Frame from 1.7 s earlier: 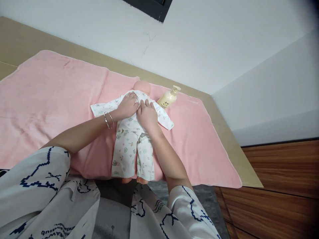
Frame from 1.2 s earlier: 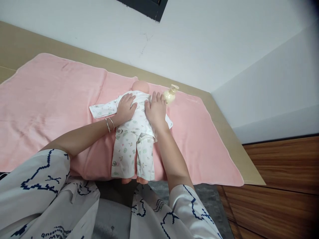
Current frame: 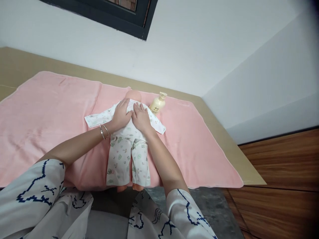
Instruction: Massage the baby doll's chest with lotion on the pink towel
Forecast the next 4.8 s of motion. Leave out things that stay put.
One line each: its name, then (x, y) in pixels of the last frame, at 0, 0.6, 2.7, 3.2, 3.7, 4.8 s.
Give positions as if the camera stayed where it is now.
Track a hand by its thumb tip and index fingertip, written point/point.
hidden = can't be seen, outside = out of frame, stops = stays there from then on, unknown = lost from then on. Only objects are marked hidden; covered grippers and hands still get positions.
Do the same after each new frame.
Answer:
left hand: (130, 112)/(131, 99) (147, 79)/(155, 86) (124, 137)/(148, 130) (146, 118)/(157, 116) (135, 98)/(151, 103) (130, 110)/(133, 106)
right hand: (133, 111)/(133, 104) (159, 101)/(161, 90) (118, 148)/(131, 129) (122, 156)/(146, 137) (140, 129)/(138, 108) (128, 116)/(125, 108)

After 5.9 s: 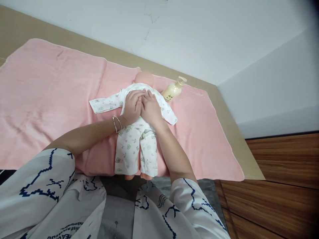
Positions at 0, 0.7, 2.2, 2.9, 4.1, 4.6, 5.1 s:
left hand: (141, 97)/(146, 95) (144, 101)/(145, 94) (143, 96)/(144, 94) (143, 98)/(145, 94) (142, 97)/(141, 89) (144, 99)/(144, 95) (145, 99)/(143, 94)
right hand: (141, 100)/(140, 93) (147, 98)/(148, 89) (147, 97)/(148, 90) (146, 98)/(148, 90) (146, 98)/(148, 90) (147, 98)/(147, 90) (149, 98)/(150, 89)

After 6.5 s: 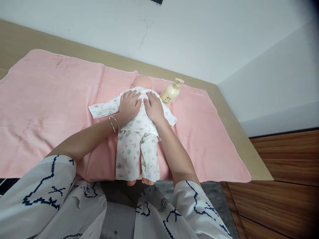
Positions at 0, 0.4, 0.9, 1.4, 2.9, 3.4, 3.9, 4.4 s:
left hand: (140, 99)/(142, 93) (141, 100)/(143, 95) (139, 101)/(141, 92) (141, 103)/(144, 101) (140, 103)/(146, 100) (137, 102)/(137, 91) (138, 101)/(139, 93) (137, 102)/(139, 94)

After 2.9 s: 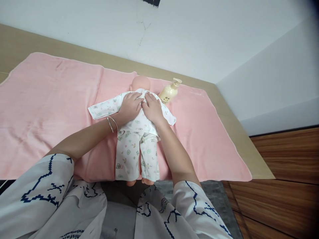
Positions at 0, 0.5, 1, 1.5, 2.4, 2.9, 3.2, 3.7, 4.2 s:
left hand: (139, 104)/(144, 100) (135, 103)/(135, 92) (136, 102)/(137, 94) (136, 102)/(137, 94) (158, 71)/(171, 75) (160, 66)/(169, 70) (147, 73)/(159, 76) (123, 70)/(133, 68) (129, 75)/(138, 80)
right hand: (144, 102)/(143, 93) (142, 102)/(142, 95) (143, 102)/(140, 93) (145, 100)/(140, 90) (173, 89)/(182, 71) (170, 94)/(172, 78) (166, 89)/(170, 78) (164, 89)/(173, 77) (168, 89)/(175, 76)

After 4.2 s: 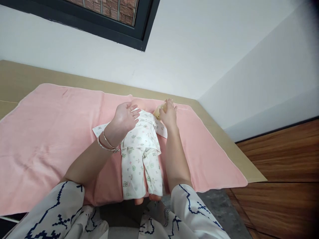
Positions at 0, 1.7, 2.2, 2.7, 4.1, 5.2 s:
right hand: (162, 109)/(166, 99) (155, 143)/(150, 114) (170, 145)/(179, 108) (138, 165)/(152, 119) (139, 121)/(135, 115) (145, 118)/(142, 117)

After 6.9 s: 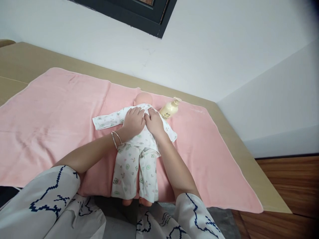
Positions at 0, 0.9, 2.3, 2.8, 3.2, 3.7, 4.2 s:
right hand: (147, 114)/(143, 112) (145, 115)/(145, 107) (149, 114)/(145, 114) (147, 114)/(144, 109) (146, 115)/(143, 116) (147, 113)/(146, 105) (146, 114)/(146, 108)

